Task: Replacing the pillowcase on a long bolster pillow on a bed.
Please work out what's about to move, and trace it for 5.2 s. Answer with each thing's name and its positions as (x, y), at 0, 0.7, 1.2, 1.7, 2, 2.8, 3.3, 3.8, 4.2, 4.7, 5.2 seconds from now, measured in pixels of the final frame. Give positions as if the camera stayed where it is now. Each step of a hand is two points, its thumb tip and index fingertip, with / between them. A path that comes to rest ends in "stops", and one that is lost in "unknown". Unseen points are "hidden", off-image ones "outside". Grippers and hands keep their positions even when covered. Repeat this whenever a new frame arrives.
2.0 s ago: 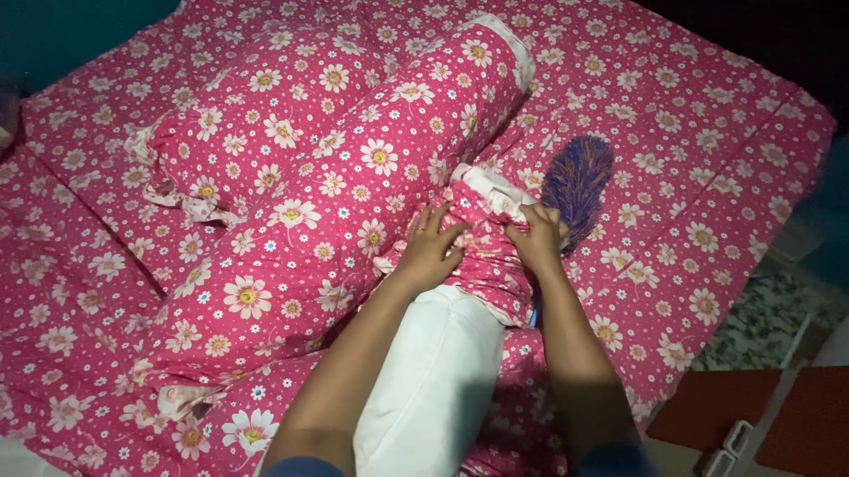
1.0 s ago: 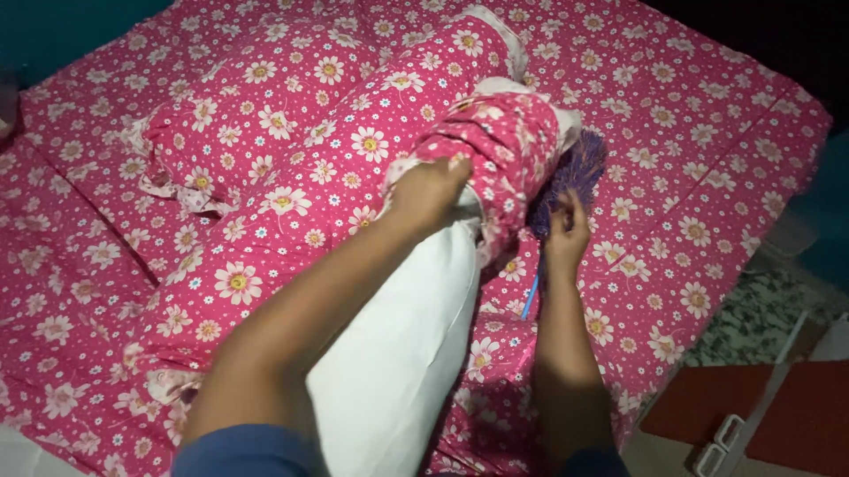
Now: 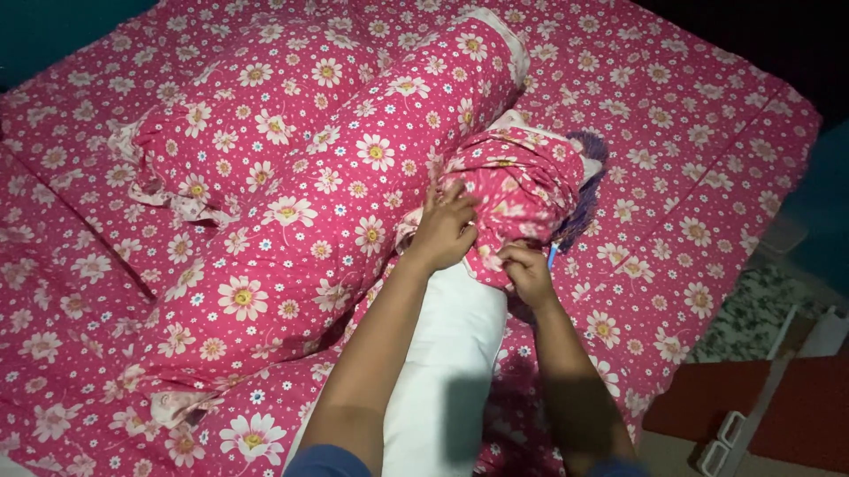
white bolster pillow: (448, 342) (444, 342) (442, 345) (440, 345) (429, 349) (470, 309) (464, 320) (459, 331) (463, 327) stops
pink floral bolster pillowcase: (511, 192) (510, 197) (500, 196) (507, 199) (500, 197) (525, 135) (512, 152) (507, 162) (512, 158) (505, 157) (511, 159)
left hand: (476, 226)/(475, 220) (469, 229)/(466, 209) (472, 228)/(468, 216) (448, 231)/(433, 194) (435, 284)/(418, 237) (525, 233)/(521, 209) (480, 212)/(479, 191) (484, 223)/(470, 206) (467, 228)/(456, 222) (447, 234)/(453, 185) (459, 227)/(445, 232)
right hand: (507, 264)/(500, 260) (500, 260)/(490, 255) (505, 245)/(503, 238) (510, 241)/(510, 235) (514, 239)/(514, 230) (553, 230)/(566, 202) (500, 238)/(492, 240) (482, 261)/(481, 266) (513, 233)/(511, 216) (483, 236)/(487, 215) (489, 235)/(488, 219)

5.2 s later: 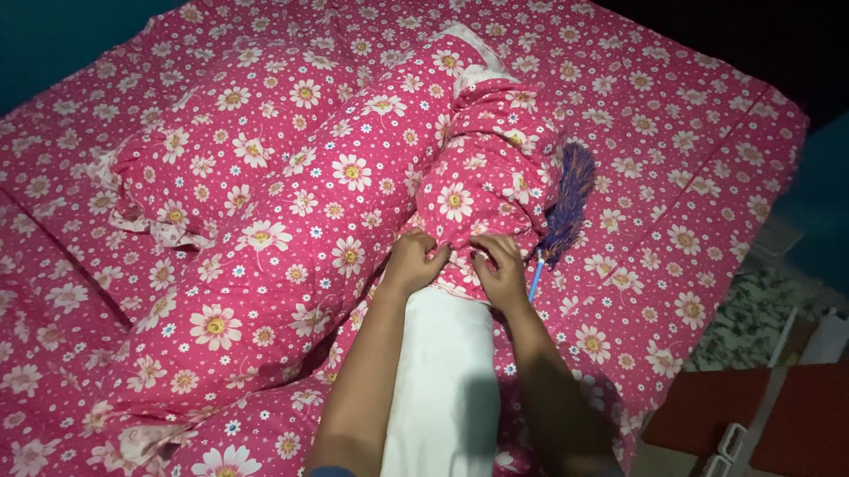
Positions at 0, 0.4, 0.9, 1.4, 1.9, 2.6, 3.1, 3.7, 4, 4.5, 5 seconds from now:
white bolster pillow: (446, 347) (446, 348) (450, 350) (449, 350) (440, 355) (460, 309) (461, 316) (456, 329) (455, 328) (444, 331) (418, 245)
pink floral bolster pillowcase: (494, 179) (493, 178) (491, 182) (493, 188) (494, 183) (531, 142) (530, 147) (513, 164) (515, 165) (520, 167) (538, 113)
left hand: (445, 248)/(431, 253) (433, 231)/(423, 230) (440, 235)/(433, 229) (437, 238)/(415, 214) (451, 256)/(431, 227) (495, 236)/(496, 207) (480, 237)/(464, 209) (447, 248)/(463, 232) (448, 240)/(445, 222) (444, 273)/(421, 233) (468, 224)/(470, 190)
right hand: (475, 256)/(473, 239) (467, 261)/(463, 254) (471, 268)/(465, 260) (494, 251)/(492, 254) (516, 241)/(510, 240) (525, 232)/(543, 205) (513, 256)/(504, 247) (508, 253)/(510, 224) (496, 254)/(494, 253) (491, 257)/(488, 243) (515, 243)/(538, 214)

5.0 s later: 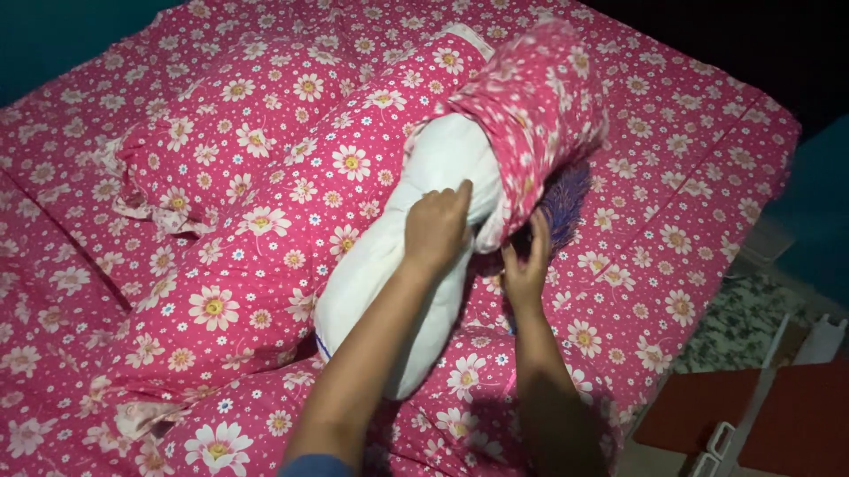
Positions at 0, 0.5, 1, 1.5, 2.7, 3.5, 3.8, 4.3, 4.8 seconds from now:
white bolster pillow: (411, 238) (443, 248) (436, 253) (413, 311) (401, 336) (427, 281) (413, 192) (433, 255) (385, 311)
pink floral bolster pillowcase: (533, 113) (540, 122) (536, 131) (512, 160) (499, 175) (501, 146) (540, 104) (547, 137) (506, 182)
left hand: (462, 220)/(464, 186) (451, 240)/(445, 219) (449, 249)/(444, 227) (428, 244)/(428, 227) (428, 254)/(408, 236) (431, 200)/(418, 185) (468, 211)/(469, 196) (462, 239)/(460, 234) (412, 240)/(411, 224)
right hand: (507, 241)/(530, 213) (519, 232)/(527, 213) (521, 218)/(523, 210) (465, 270)/(457, 266) (461, 267)/(479, 276) (501, 250)/(498, 217) (499, 244)/(500, 231) (515, 233)/(528, 214) (424, 318)/(415, 319)

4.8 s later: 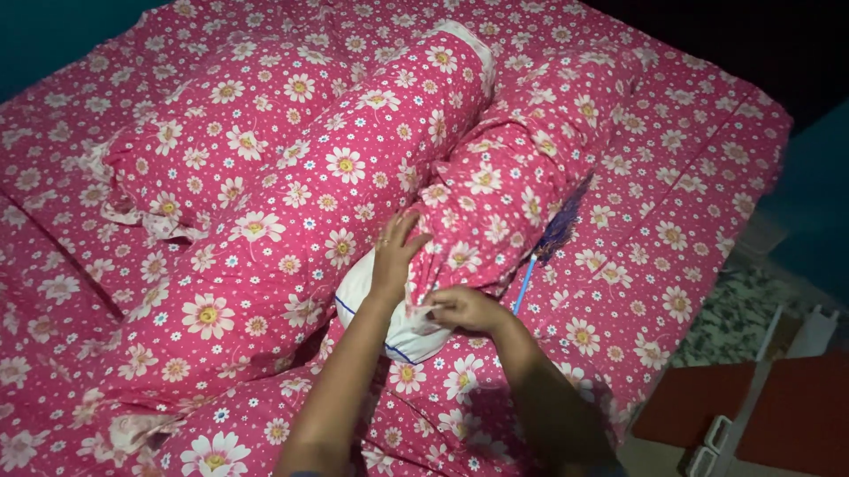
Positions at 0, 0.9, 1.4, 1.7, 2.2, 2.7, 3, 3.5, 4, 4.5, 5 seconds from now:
white bolster pillow: (391, 311) (390, 321) (415, 206) (419, 232) (399, 251) (378, 304) (373, 307) hidden hidden hidden (275, 140)
pink floral bolster pillowcase: (511, 179) (497, 182) (500, 107) (495, 111) (490, 148) (481, 182) (479, 184) (480, 199) (498, 198) (498, 207) (459, 128)
purple feather duster with blue handle: (557, 228) (557, 228) (557, 228) (557, 228) (557, 228) (557, 228) (557, 228) (557, 228) (571, 217) (574, 219) (567, 208)
left hand: (417, 240)/(416, 223) (377, 301)/(382, 274) (356, 237)/(357, 227) (357, 250)/(348, 229) (353, 252)/(341, 234) (361, 254)/(346, 236) (364, 265)/(365, 233) (399, 287)/(393, 273) (415, 298)/(423, 249) (420, 323)/(390, 262) (371, 151)/(380, 132)
right hand: (431, 318)/(422, 318) (469, 255)/(467, 232) (470, 256)/(485, 222) (492, 242)/(502, 228) (454, 304)/(456, 304) (419, 322)/(418, 309) (459, 273)/(458, 249) (461, 268)/(453, 254) (560, 248)/(552, 241) (536, 248)/(527, 238) (535, 250)/(539, 236)

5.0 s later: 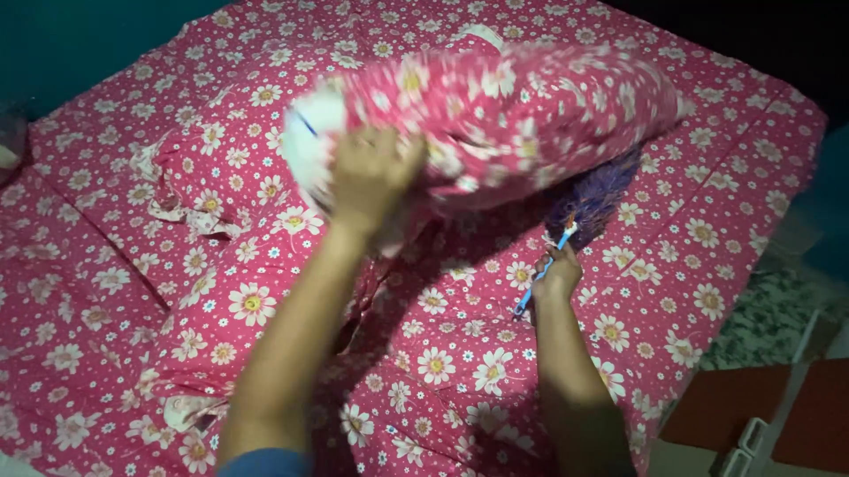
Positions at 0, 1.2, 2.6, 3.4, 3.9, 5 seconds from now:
white bolster pillow: (316, 139) (277, 139) hidden hidden hidden hidden
pink floral bolster pillowcase: (488, 126) (474, 139) (471, 156) (471, 151) (475, 153) (481, 241)
purple feather duster with blue handle: (586, 205) (447, 94) (450, 126) (586, 128) (450, 120) (572, 147)
left hand: (404, 149)/(412, 131) (348, 174)/(314, 132) (366, 167)/(334, 128) (363, 170)/(335, 132) (365, 173)/(339, 132) (431, 293)/(401, 260)
right hand: (554, 248)/(557, 234) (518, 231)/(517, 203) (528, 232)/(527, 201) (569, 225)/(570, 221) (514, 238)/(518, 208) (542, 220)/(557, 204)

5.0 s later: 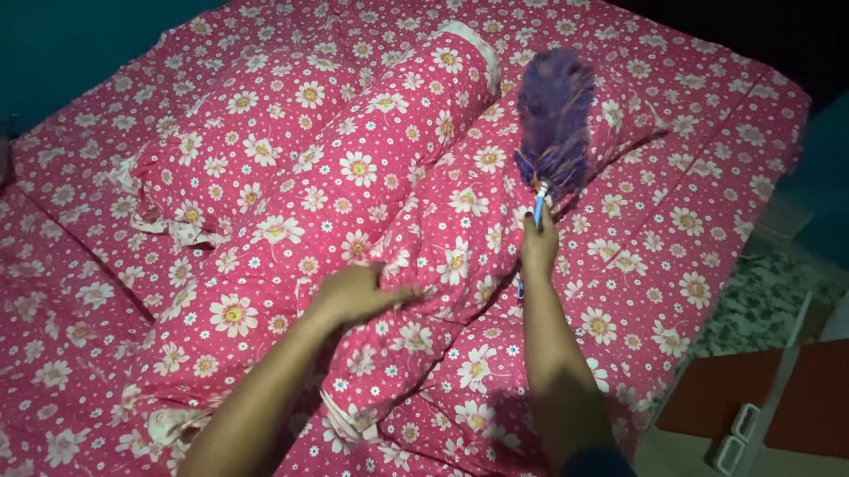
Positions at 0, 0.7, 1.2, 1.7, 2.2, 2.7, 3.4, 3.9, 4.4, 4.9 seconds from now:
purple feather duster with blue handle: (552, 139) (564, 104) (559, 100) (523, 135) (449, 191) (442, 176) (476, 163) (447, 188) (455, 160) (536, 123)
left hand: (414, 294)/(385, 262) (405, 280)/(393, 254) (407, 261)/(436, 254) (398, 282)/(426, 272) (445, 235)/(428, 247) (438, 226)/(420, 205) (435, 229)/(417, 210) (451, 241)/(452, 234) (444, 238)/(440, 237) (446, 238)/(441, 233)
right hand: (529, 214)/(544, 197) (521, 207)/(534, 183) (549, 206)/(555, 186) (566, 222)/(556, 198) (541, 241)/(527, 221) (535, 247)/(518, 223) (550, 239)/(541, 223) (541, 247)/(527, 222) (546, 248)/(531, 224) (564, 229)/(564, 202)

